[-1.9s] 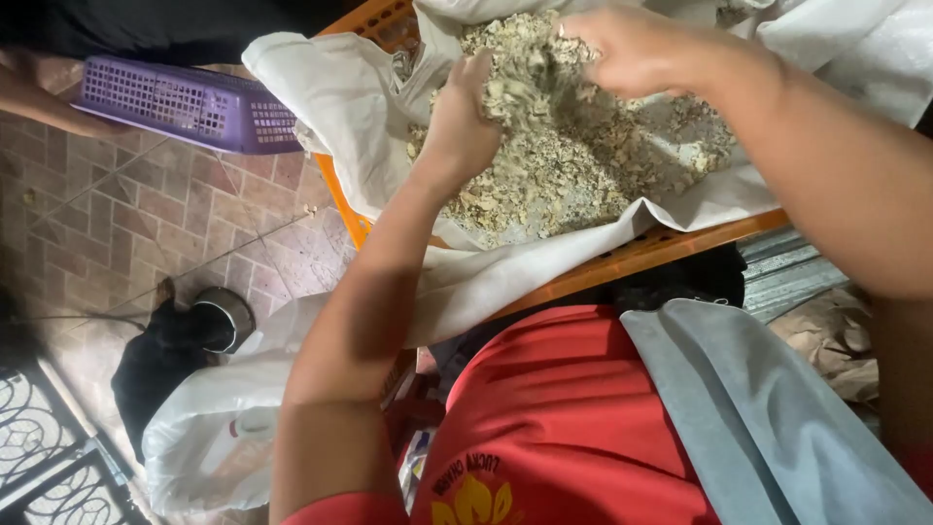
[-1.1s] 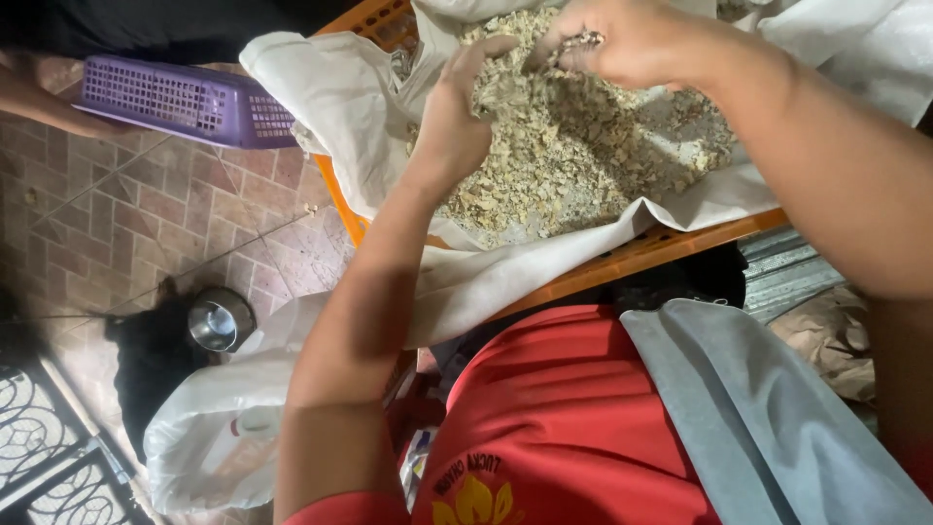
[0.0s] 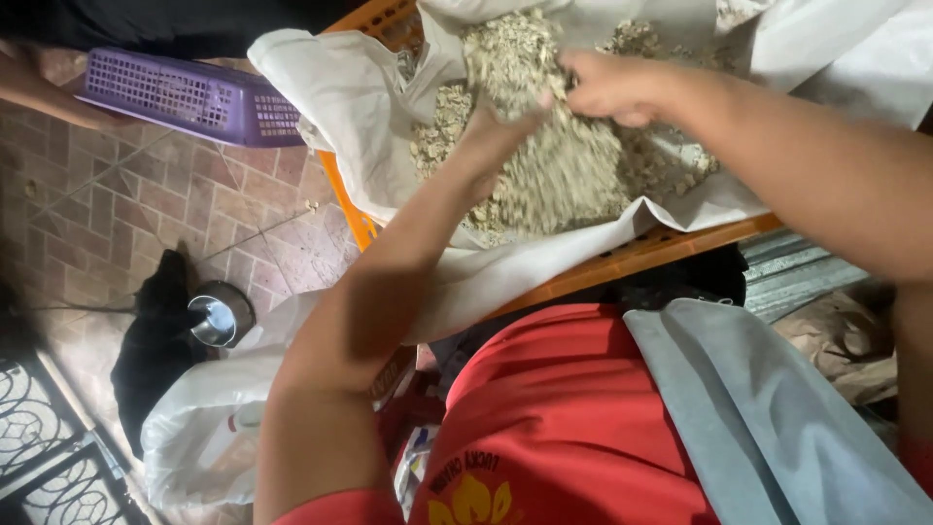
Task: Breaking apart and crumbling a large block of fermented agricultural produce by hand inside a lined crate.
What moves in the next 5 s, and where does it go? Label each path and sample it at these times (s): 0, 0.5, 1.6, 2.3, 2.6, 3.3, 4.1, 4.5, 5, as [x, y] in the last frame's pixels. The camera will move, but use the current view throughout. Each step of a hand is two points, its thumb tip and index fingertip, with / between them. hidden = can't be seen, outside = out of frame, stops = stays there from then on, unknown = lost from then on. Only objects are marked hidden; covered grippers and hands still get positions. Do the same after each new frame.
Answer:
left hand: [557, 107]/[477, 93] [518, 115]/[493, 108] [502, 126]/[486, 70] [475, 105]/[496, 70] [488, 96]/[490, 95] [448, 167]/[451, 152] [496, 149]/[504, 107] [494, 141]/[496, 78] [492, 98]/[484, 68]
right hand: [567, 96]/[562, 48] [593, 79]/[582, 28] [563, 82]/[573, 79] [585, 52]/[537, 41] [549, 39]/[600, 56] [586, 108]/[565, 106] [583, 120]/[572, 64] [593, 103]/[586, 32] [562, 69]/[579, 57]

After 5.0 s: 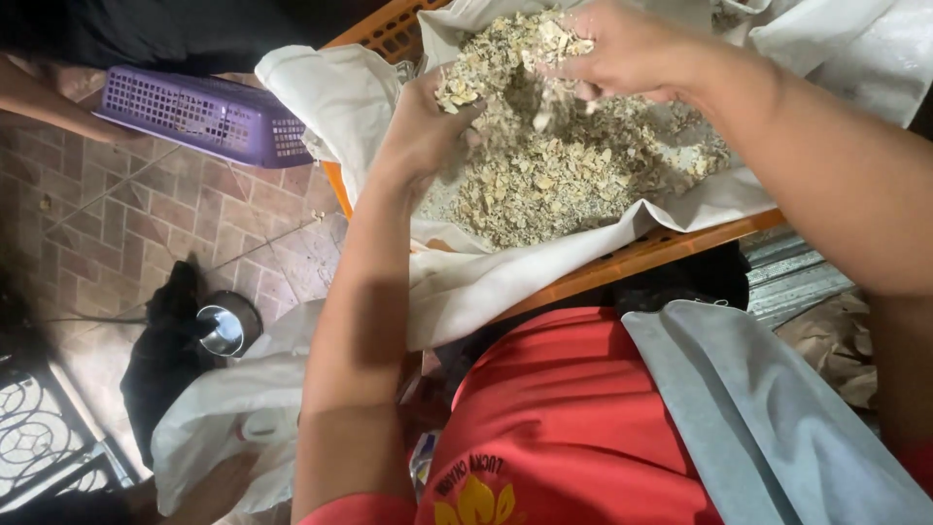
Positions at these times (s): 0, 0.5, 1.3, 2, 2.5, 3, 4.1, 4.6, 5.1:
left hand: [486, 106]/[478, 78] [491, 83]/[460, 59] [498, 106]/[504, 93] [499, 105]/[468, 81] [495, 105]/[497, 131] [511, 193]/[510, 97] [505, 116]/[509, 67] [478, 115]/[472, 92] [438, 162]/[437, 145]
right hand: [553, 78]/[570, 65] [561, 74]/[530, 64] [551, 69]/[535, 69] [557, 81]/[530, 80] [537, 87]/[545, 85] [578, 173]/[550, 107] [587, 79]/[530, 60] [550, 58]/[534, 25] [623, 33]/[601, 49]

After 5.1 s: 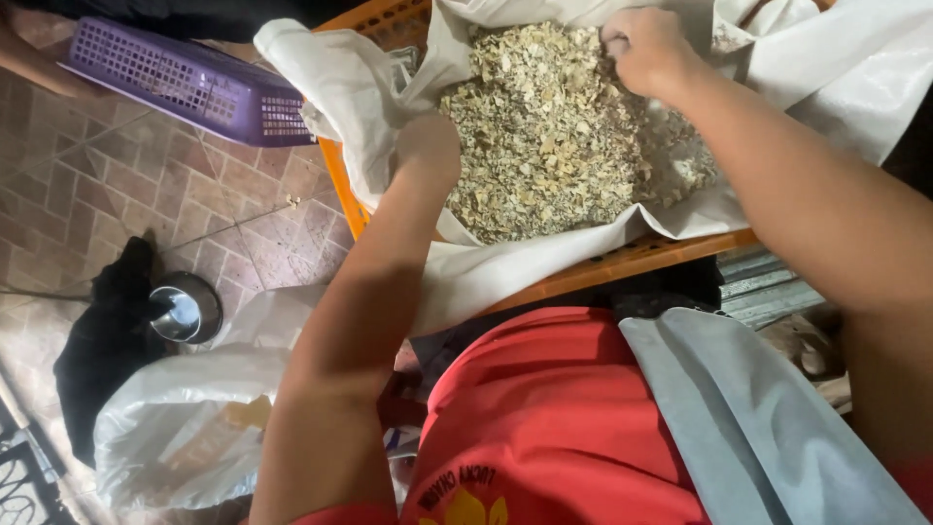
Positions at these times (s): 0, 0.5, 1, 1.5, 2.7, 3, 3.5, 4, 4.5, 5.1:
left hand: [432, 156]/[431, 140] [482, 144]/[461, 103] [529, 152]/[507, 102] [505, 155]/[506, 109] [447, 146]/[459, 120] [427, 173]/[431, 178] [456, 226]/[450, 225] [504, 254]/[500, 249] [519, 262]/[515, 263] [530, 236]/[537, 216]
right hand: [626, 49]/[603, 62] [546, 69]/[547, 74] [574, 117]/[571, 65] [585, 106]/[574, 51] [600, 57]/[572, 59] [697, 84]/[677, 79] [644, 169]/[644, 162] [622, 223]/[627, 216] [618, 236]/[627, 233] [620, 198]/[612, 181]

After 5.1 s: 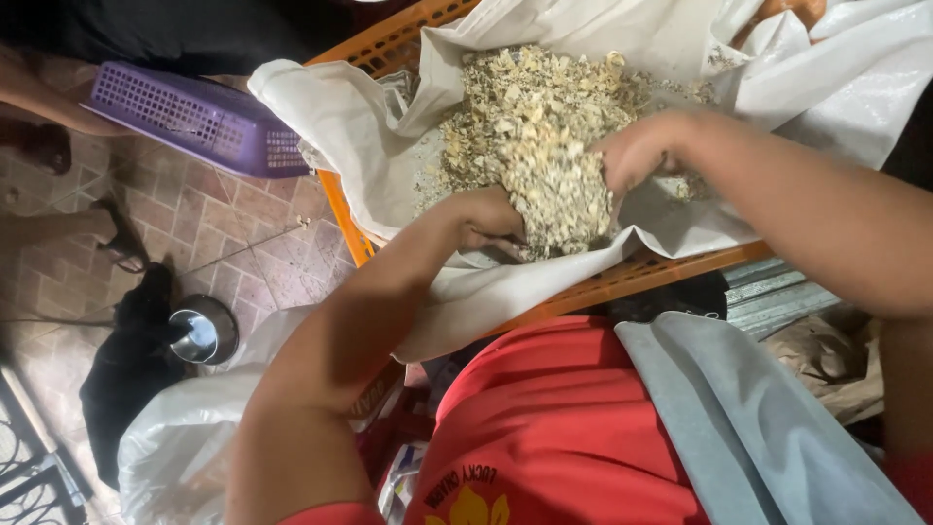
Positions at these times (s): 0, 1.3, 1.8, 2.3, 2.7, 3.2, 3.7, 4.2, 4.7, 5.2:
left hand: [527, 243]/[533, 224] [465, 154]/[508, 101] [494, 92]/[466, 132] [496, 87]/[464, 79] [513, 144]/[488, 73] [469, 158]/[516, 87] [500, 156]/[486, 118] [473, 158]/[500, 115] [443, 146]/[485, 109] [455, 144]/[487, 100]
right hand: [614, 202]/[606, 186] [587, 126]/[550, 67] [528, 106]/[584, 55] [564, 111]/[555, 59] [545, 146]/[509, 76] [578, 112]/[540, 116] [557, 122]/[547, 91] [541, 123]/[518, 93] [559, 92]/[568, 99] [550, 108]/[529, 86]

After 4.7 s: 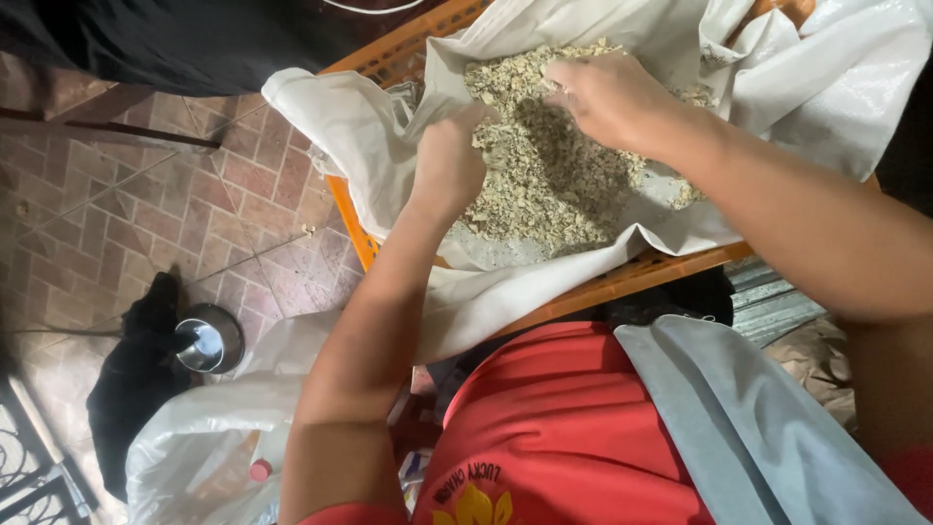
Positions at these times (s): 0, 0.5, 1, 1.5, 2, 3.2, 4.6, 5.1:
left hand: [452, 156]/[493, 120] [465, 154]/[496, 110] [503, 128]/[491, 135] [491, 122]/[497, 106] [502, 114]/[479, 141] [490, 154]/[502, 123] [476, 156]/[510, 111] [528, 104]/[484, 153]
right hand: [567, 103]/[575, 109] [558, 118]/[537, 97] [563, 85]/[560, 97] [555, 83]/[541, 81] [547, 70]/[576, 95] [582, 103]/[553, 105] [577, 123]/[536, 84] [531, 87]/[565, 65]

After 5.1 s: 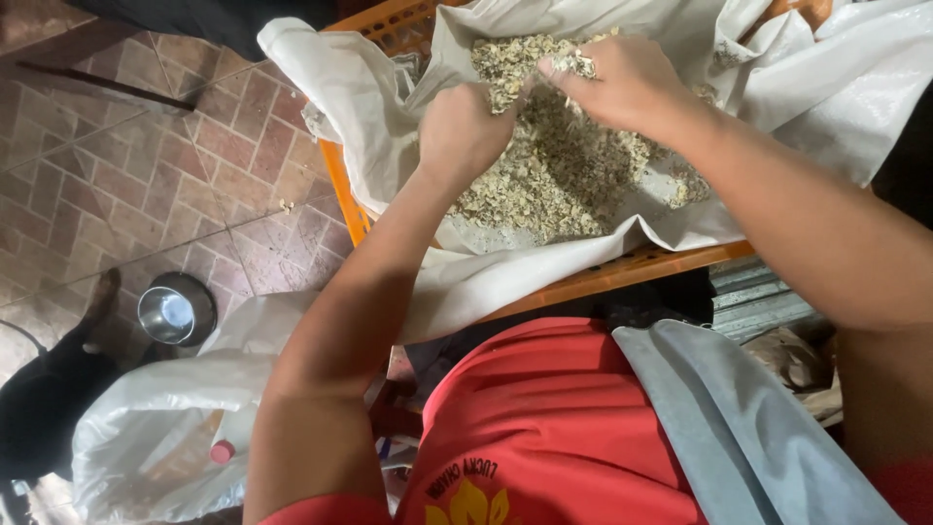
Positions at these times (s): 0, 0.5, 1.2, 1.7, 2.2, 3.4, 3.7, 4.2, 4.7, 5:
left hand: [534, 85]/[484, 132] [430, 145]/[452, 92] [436, 169]/[428, 114] [468, 178]/[473, 180] [491, 192]/[475, 190] [484, 145]/[516, 81] [499, 132]/[500, 99] [478, 127]/[481, 122] [484, 148]/[519, 106] [487, 109]/[478, 78]
right hand: [540, 66]/[574, 49] [661, 52]/[608, 37] [665, 125]/[635, 54] [632, 139]/[587, 96] [630, 157]/[615, 104] [603, 113]/[578, 82] [572, 96]/[592, 108] [607, 87]/[592, 85] [585, 127]/[541, 100] [566, 87]/[564, 66]

